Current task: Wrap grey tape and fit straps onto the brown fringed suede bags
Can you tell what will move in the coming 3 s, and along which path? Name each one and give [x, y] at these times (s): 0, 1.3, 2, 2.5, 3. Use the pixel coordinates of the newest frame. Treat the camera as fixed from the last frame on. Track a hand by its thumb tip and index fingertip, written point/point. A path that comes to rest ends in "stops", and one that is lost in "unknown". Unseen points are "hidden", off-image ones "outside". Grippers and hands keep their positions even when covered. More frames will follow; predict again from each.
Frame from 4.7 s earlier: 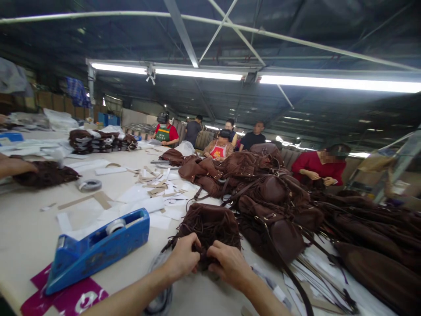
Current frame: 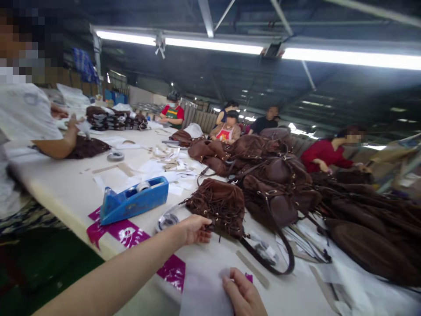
white wrapping paper sheet: [207, 288] [204, 242] [200, 239] [200, 239] [209, 228]
left hand: [211, 222]/[211, 227] [205, 229]/[200, 219] [205, 231]/[206, 224] [208, 229]/[205, 223] [215, 226]/[208, 227]
right hand: [221, 268]/[219, 278] [219, 225]/[211, 231] [207, 231]/[209, 231] [207, 228]/[211, 231] [208, 228]/[211, 229]

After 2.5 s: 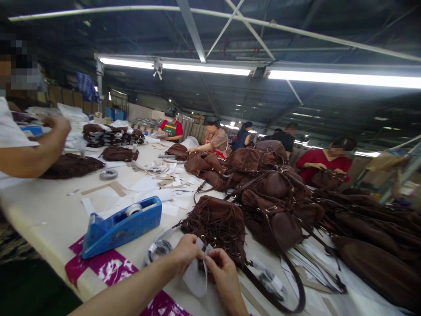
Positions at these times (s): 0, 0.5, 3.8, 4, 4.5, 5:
white wrapping paper sheet: [197, 270] [206, 256] [213, 260] stops
left hand: [205, 257]/[202, 249] [213, 253]/[206, 255] [221, 256]/[215, 261] [221, 264]/[222, 266] [224, 262]/[223, 262] [222, 263]/[223, 261]
right hand: [205, 257]/[209, 260] [206, 256]/[209, 258] [281, 315]/outside [226, 260]/[228, 270] [228, 253]/[228, 261] [230, 256]/[227, 257]

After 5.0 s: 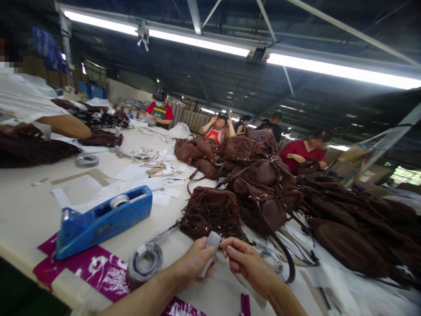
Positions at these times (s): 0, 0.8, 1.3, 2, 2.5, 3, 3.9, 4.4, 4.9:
brown fringed suede bag: [212, 214] [213, 216] [213, 216] [211, 213] [212, 215] [212, 215] [211, 216] [214, 219] [221, 222]
white wrapping paper sheet: [210, 250] [214, 252] [212, 248] [208, 244] [209, 245] [209, 250] [206, 258] [212, 272] [236, 252]
left hand: [216, 253]/[217, 250] [227, 253]/[223, 248] [215, 234]/[211, 245] [214, 233]/[210, 244] [215, 235]/[212, 245] [218, 237]/[219, 246] [211, 247]/[200, 246] [213, 256]/[204, 256] [199, 212]/[199, 215]
right hand: [227, 248]/[222, 248] [224, 257]/[225, 237] [222, 269]/[221, 252] [233, 234]/[224, 241] [218, 250]/[223, 253] [211, 245]/[216, 249] [216, 245]/[220, 254] [211, 256]/[216, 262] [268, 256]/[262, 246]

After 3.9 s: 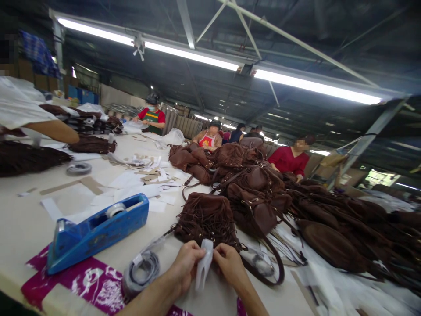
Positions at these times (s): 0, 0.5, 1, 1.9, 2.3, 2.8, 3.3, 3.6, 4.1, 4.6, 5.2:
brown fringed suede bag: [207, 221] [210, 224] [217, 226] [214, 224] [213, 224] [214, 223] [215, 226] [216, 225] [215, 224] [216, 225] [213, 221]
white wrapping paper sheet: [205, 262] [211, 274] [232, 254] [232, 254] [232, 254] [232, 254] [232, 254] [232, 254] [232, 254] [232, 241] [222, 227]
left hand: [208, 252]/[197, 252] [210, 261]/[202, 262] [196, 217]/[196, 221] [189, 236]/[195, 240] [185, 238]/[191, 240] [191, 241]/[192, 241] [186, 237]/[186, 236] [190, 238]/[186, 237] [190, 235]/[187, 237] [201, 246]/[213, 234] [210, 229]/[208, 228]
right hand: [213, 250]/[217, 259] [208, 261]/[213, 267] [262, 257]/[255, 248] [225, 244]/[224, 248] [231, 248]/[225, 253] [233, 253]/[229, 252] [240, 254]/[240, 257] [239, 253]/[244, 254] [241, 258]/[242, 256] [231, 256]/[227, 241] [216, 242]/[218, 244]

